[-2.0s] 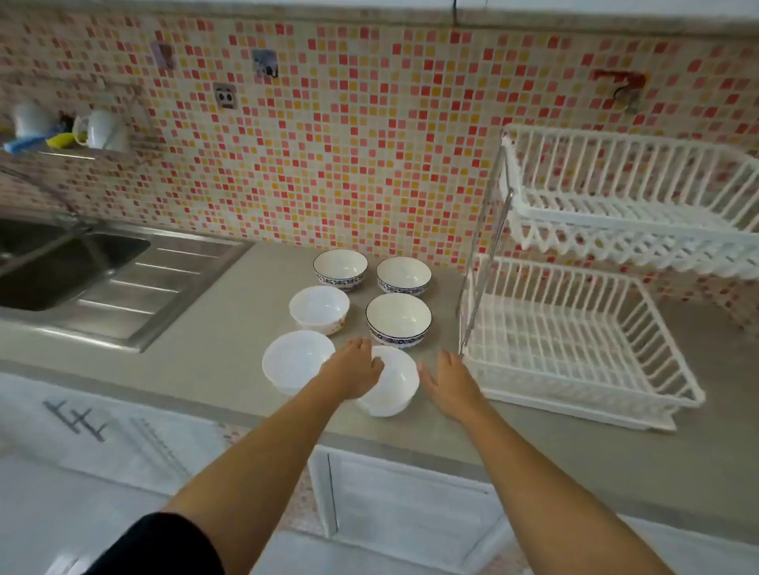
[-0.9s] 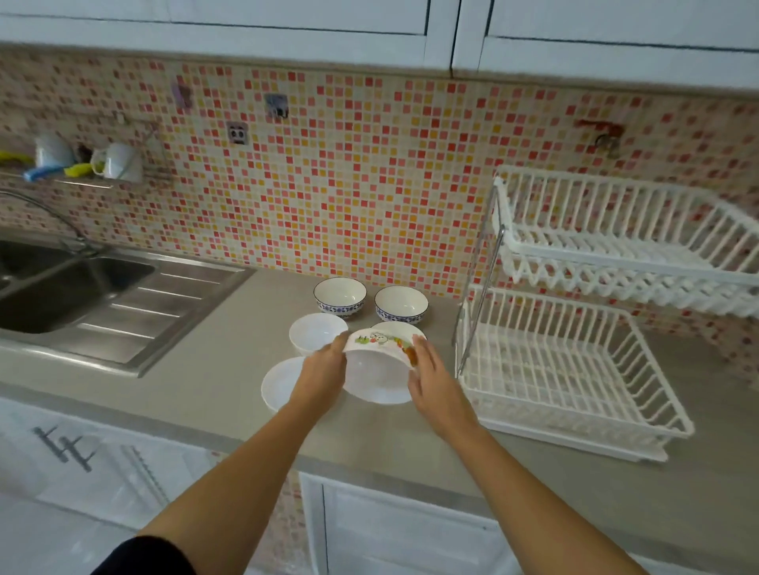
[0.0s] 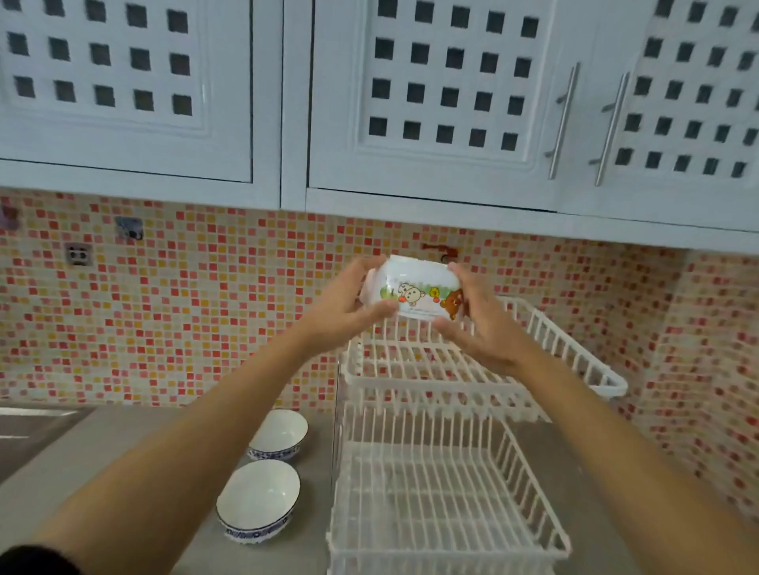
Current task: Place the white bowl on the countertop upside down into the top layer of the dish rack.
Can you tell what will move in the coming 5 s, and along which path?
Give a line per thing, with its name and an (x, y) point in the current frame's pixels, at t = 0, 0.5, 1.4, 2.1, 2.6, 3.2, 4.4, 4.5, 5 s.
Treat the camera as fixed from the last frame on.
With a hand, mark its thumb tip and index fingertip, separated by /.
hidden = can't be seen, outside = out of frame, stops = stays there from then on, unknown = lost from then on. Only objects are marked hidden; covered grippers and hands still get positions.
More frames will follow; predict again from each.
white bowl with cartoon print: (415, 288) (421, 329) (416, 343) (416, 353) stops
white bowl with cartoon print: outside outside outside outside outside (94, 416) (434, 281) (438, 286) (429, 325)
left hand: (402, 300)/(393, 260) (404, 342)/(410, 307) (388, 356)/(406, 316) (174, 382)/(172, 368) outside (101, 418)/(105, 414) (409, 300)/(413, 256) (416, 312)/(417, 268) (405, 358)/(412, 305)
right hand: (430, 317)/(445, 263) (424, 355)/(429, 314) (427, 373)/(427, 318) (208, 374)/(225, 344) outside/(169, 561) (196, 417)/(206, 385) (445, 293)/(438, 261) (448, 299)/(440, 268) (436, 342)/(430, 311)

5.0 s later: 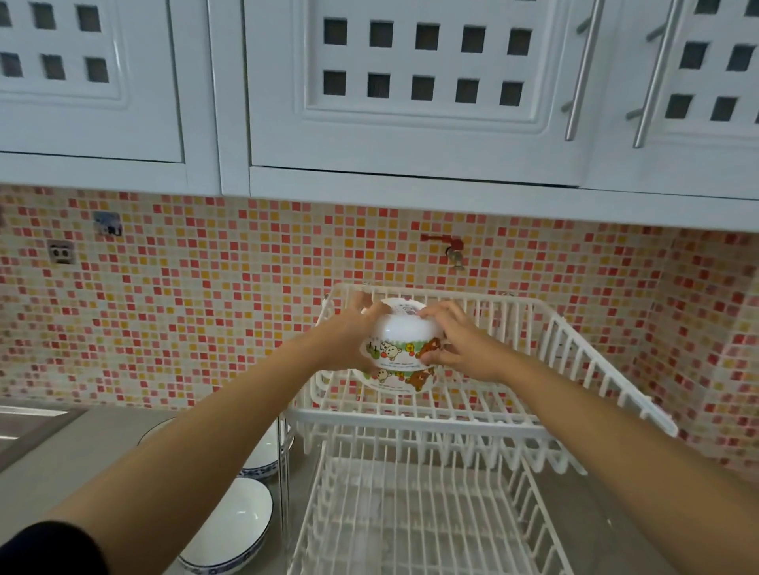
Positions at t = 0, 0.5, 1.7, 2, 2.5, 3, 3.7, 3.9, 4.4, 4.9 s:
white bowl with cartoon print: (402, 337) (400, 348) hidden hidden (374, 340) stops
white bowl with cartoon print: hidden hidden (116, 530) (116, 521) (107, 426) (198, 309) (400, 327) (403, 346) (399, 359) (395, 358)
left hand: (378, 376)/(391, 309) (365, 387)/(388, 313) (75, 525)/(63, 523) (57, 534)/(57, 520) (46, 421)/(58, 406) (133, 311)/(144, 269) (375, 384)/(381, 313) (378, 396)/(386, 337) (381, 410)/(393, 335) (350, 336)/(361, 283)
right hand: (416, 358)/(413, 317) (411, 370)/(416, 315) (125, 532)/(165, 524) (123, 537)/(150, 531) (142, 415)/(159, 385) (225, 326)/(226, 251) (402, 386)/(413, 285) (408, 406)/(417, 298) (413, 411)/(415, 311) (392, 363)/(403, 279)

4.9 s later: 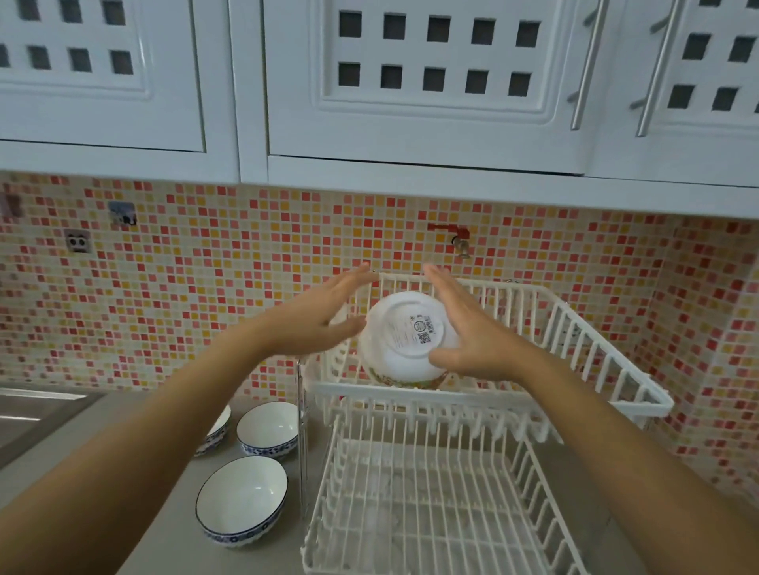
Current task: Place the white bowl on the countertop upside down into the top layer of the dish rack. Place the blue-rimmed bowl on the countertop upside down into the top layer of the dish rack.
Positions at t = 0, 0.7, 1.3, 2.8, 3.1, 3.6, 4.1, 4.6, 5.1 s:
blue-rimmed bowl with geometric band: (242, 500) (242, 500) (242, 496) (342, 232) (514, 235) (556, 276) (523, 328) (524, 345) (523, 347)
left hand: (366, 315)/(376, 266) (174, 388)/(181, 373) (205, 507)/(204, 494) (278, 238)/(276, 182) (440, 232)/(461, 159) (496, 281)/(523, 225) (498, 354)/(501, 299) (499, 366)/(506, 314) (507, 371)/(506, 325)
right hand: (406, 340)/(416, 262) (227, 402)/(269, 376) (251, 505)/(291, 487) (402, 218)/(402, 198) (547, 248)/(550, 205) (584, 323)/(562, 237) (543, 364)/(523, 305) (551, 386)/(536, 326) (540, 377)/(524, 309)

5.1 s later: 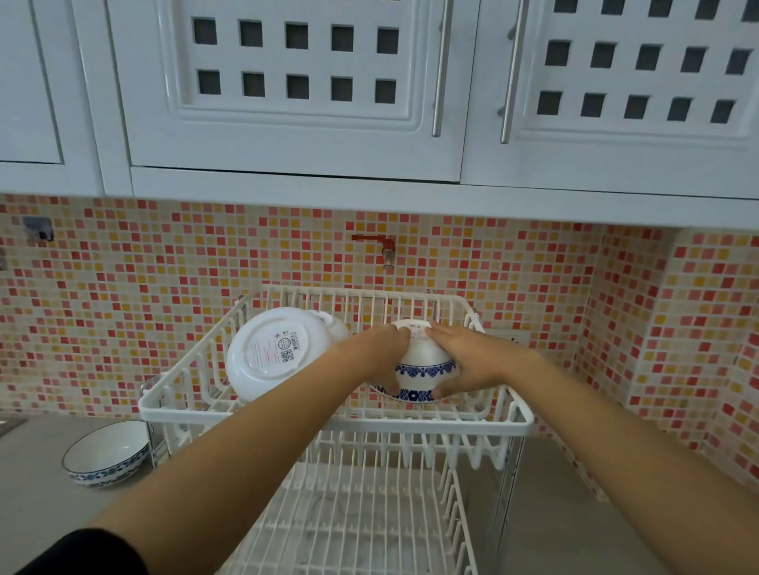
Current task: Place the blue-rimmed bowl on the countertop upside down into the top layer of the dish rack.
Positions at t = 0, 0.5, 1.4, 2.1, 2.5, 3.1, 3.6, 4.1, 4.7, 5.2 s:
blue-rimmed bowl with geometric band: (419, 362) (405, 374) stops
blue-rimmed bowl with floral pattern: outside outside outside (87, 441) (90, 442) (26, 352) outside (134, 220) (410, 275) (417, 330)
left hand: (396, 387)/(402, 339) (379, 326)/(392, 305) (31, 357)/(26, 356) (69, 455)/(57, 464) (61, 460)/(61, 460) (2, 372)/(18, 354) outside (98, 217)/(115, 186) (365, 321)/(392, 240) (376, 370)/(401, 312)
right hand: (428, 393)/(422, 321) (416, 354)/(417, 300) (89, 352)/(122, 347) (109, 451)/(130, 464) (110, 463)/(116, 476) (85, 361)/(115, 361) (59, 306)/(91, 279) (230, 228)/(244, 184) (443, 294)/(455, 236) (426, 356)/(437, 291)

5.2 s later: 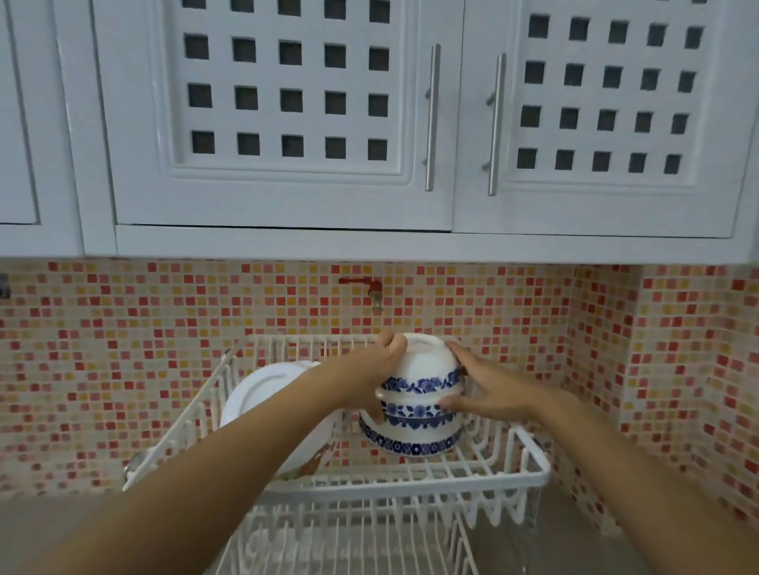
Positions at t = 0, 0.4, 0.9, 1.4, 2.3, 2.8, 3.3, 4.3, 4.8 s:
blue-rimmed bowl with floral pattern: (417, 377) (419, 390) (419, 398) (405, 401) stops
blue-rimmed bowl with floral pattern: (161, 529) (161, 529) (161, 529) (161, 529) (161, 529) (161, 529) (164, 530) (17, 386) (92, 304)
left hand: (380, 423)/(401, 359) (380, 431)/(403, 365) (378, 441)/(401, 372) (336, 326)/(345, 304) (43, 406)/(44, 392) (107, 516)/(102, 515) (126, 535)/(124, 532) outside (33, 328)/(4, 244)
right hand: (432, 405)/(436, 336) (436, 419)/(432, 350) (437, 424)/(428, 359) (385, 360)/(392, 317) (86, 408)/(147, 379) (160, 524)/(199, 524) (168, 557)/(200, 546) (74, 382)/(98, 353) (128, 309)/(107, 241)

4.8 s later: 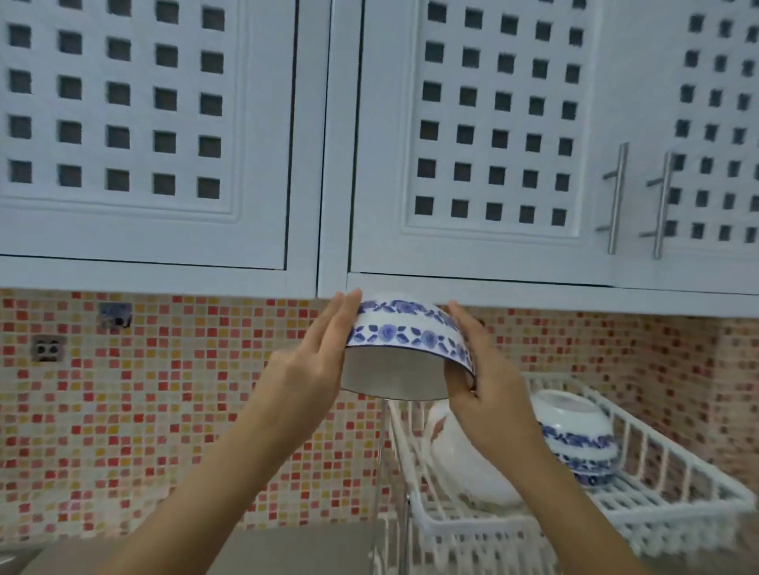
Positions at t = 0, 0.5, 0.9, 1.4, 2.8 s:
blue-rimmed bowl with floral pattern: (403, 347) (598, 383) (648, 397) (625, 428) (621, 438)
left hand: (329, 366)/(346, 295) (617, 418)/(588, 329) (667, 442)/(614, 364) (625, 481)/(603, 421) (636, 484)/(607, 406)
right hand: (443, 352)/(444, 297) (617, 398)/(637, 336) (687, 457)/(670, 353) (658, 488)/(618, 379) (649, 499)/(618, 384)

